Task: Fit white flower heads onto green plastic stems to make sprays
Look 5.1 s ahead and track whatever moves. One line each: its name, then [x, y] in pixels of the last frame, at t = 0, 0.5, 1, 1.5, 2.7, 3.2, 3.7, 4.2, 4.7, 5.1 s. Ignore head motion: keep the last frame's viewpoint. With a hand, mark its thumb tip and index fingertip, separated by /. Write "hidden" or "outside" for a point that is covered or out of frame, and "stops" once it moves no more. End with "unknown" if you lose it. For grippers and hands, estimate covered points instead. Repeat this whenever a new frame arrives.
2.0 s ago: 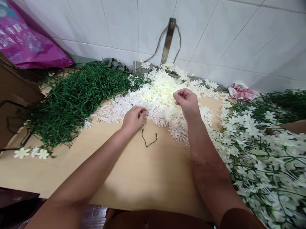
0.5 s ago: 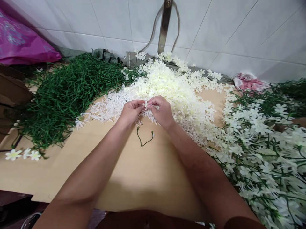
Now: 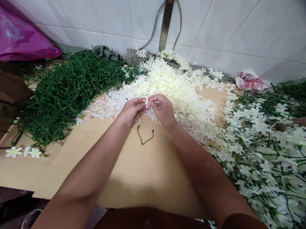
right hand: [148, 102]/[149, 104] [148, 101]/[149, 103] [149, 100]/[149, 102] [150, 102]/[150, 105] [146, 103]/[150, 102] [143, 105]/[148, 104] [141, 105]/[147, 103] [146, 102]/[153, 102] stops

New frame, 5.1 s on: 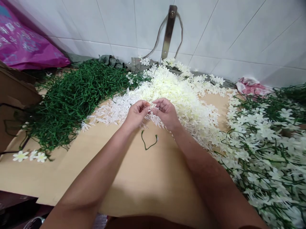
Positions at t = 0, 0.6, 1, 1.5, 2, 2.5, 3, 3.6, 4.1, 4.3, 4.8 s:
green forked plastic stem: [146, 149] [146, 149] [147, 149] [136, 143] [128, 141] [127, 140] [123, 143] [122, 147] [125, 143] [124, 143] [124, 145]
white flower head: [152, 107] [149, 109] [149, 115] [147, 117] [142, 122] [140, 125] [140, 126] [140, 129] [141, 126] [141, 125] [142, 128]
left hand: [153, 108]/[149, 108] [149, 110]/[148, 110] [145, 129]/[139, 131] [137, 127]/[135, 127] [141, 125]/[138, 124] [141, 125]/[136, 126] [142, 127]/[136, 127] [142, 130]/[136, 130] [142, 127]/[136, 128] [142, 126]/[136, 128] [143, 130]/[135, 131]
right hand: [150, 108]/[153, 105] [147, 111]/[150, 109] [145, 115]/[150, 113] [145, 119]/[148, 117] [139, 123]/[145, 122] [135, 127]/[143, 125] [133, 129]/[142, 127] [135, 132]/[143, 129] [137, 130]/[141, 126] [139, 129]/[142, 125] [138, 131]/[144, 128]

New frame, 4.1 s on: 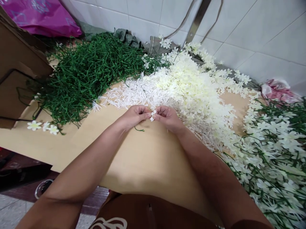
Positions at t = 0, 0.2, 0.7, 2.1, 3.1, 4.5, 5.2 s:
green forked plastic stem: [137, 129] [136, 129] [135, 132] [138, 130] [142, 134] stops
white flower head: [153, 115] [153, 114] [154, 117] [154, 117] [157, 119] [158, 125] [158, 125]
left hand: [157, 116]/[149, 116] [157, 116]/[148, 116] [157, 120]/[148, 119] [151, 117]/[148, 119] [155, 120]/[149, 126] [148, 107]/[146, 111] [157, 77]/[157, 81]
right hand: [152, 119]/[155, 115] [153, 118]/[155, 114] [152, 120]/[157, 118] [151, 119]/[157, 118] [157, 124]/[159, 121] [181, 86]/[184, 88] [185, 91]/[185, 90]

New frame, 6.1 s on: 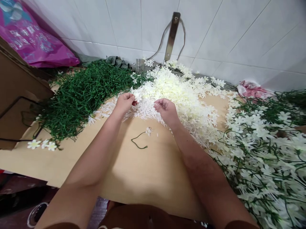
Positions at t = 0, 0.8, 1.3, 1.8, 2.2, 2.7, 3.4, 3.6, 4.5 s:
green forked plastic stem: [132, 141] [132, 141] [132, 141] [132, 141] [132, 141] [132, 141] [132, 141] [144, 147] [149, 139]
white flower head: [149, 131] [149, 131] [149, 131] [149, 131] [149, 131] [149, 131] [149, 131] [149, 131] [152, 124]
white flower head: [137, 97] [137, 101] [148, 104] [147, 103] [148, 105] [149, 103] [145, 108] [158, 99] [155, 103]
left hand: [134, 98]/[134, 99] [135, 99]/[135, 99] [148, 106]/[146, 104] [150, 109]/[146, 105] [146, 107]/[145, 105] [145, 102]/[146, 101] [146, 113]/[142, 112] [142, 147]/[143, 144] [147, 138]/[146, 135]
right hand: [154, 104]/[155, 105] [149, 107]/[151, 109] [151, 105]/[153, 107] [150, 107]/[151, 110] [150, 107]/[152, 110] [148, 104]/[152, 107] [147, 105]/[149, 104] [156, 98]/[158, 99] [152, 100]/[157, 103]

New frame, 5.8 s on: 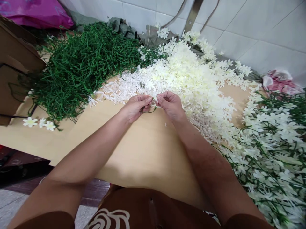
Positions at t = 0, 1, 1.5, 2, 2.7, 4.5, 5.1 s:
green forked plastic stem: [149, 111] [147, 117] [146, 118] [148, 116] [146, 117] hidden hidden
white flower head: [155, 101] [152, 105] [150, 105] [152, 103] [153, 103] hidden hidden
left hand: [157, 97]/[150, 102] [151, 103]/[149, 104] [151, 103]/[149, 104] [154, 101]/[149, 104] [156, 102]/[151, 109] [156, 102]/[155, 112] [153, 108]/[149, 111]
right hand: [156, 97]/[159, 99] [152, 105]/[156, 106] [148, 104]/[154, 106] [151, 102]/[156, 104] [151, 101]/[156, 104] [176, 80]/[176, 68] [118, 77]/[121, 82]

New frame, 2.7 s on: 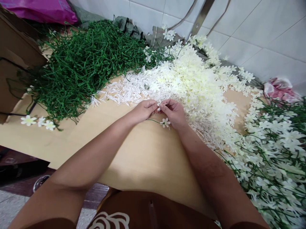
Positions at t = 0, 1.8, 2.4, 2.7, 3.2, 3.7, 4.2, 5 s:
green forked plastic stem: hidden hidden hidden [150, 86] [159, 93] [153, 97] [150, 130] [144, 125]
left hand: [161, 105]/[156, 112] [162, 105]/[159, 115] [157, 111]/[154, 114] [159, 97]/[154, 100] [155, 91]/[154, 93] [157, 98]/[154, 93] [160, 126]/[155, 125] [151, 126]/[147, 128]
right hand: [158, 104]/[161, 106] [190, 86]/[188, 73] [124, 77]/[126, 82] [153, 86]/[150, 83] [163, 111]/[157, 113] [162, 119]/[155, 121] [172, 112]/[167, 112] [167, 111]/[163, 113]

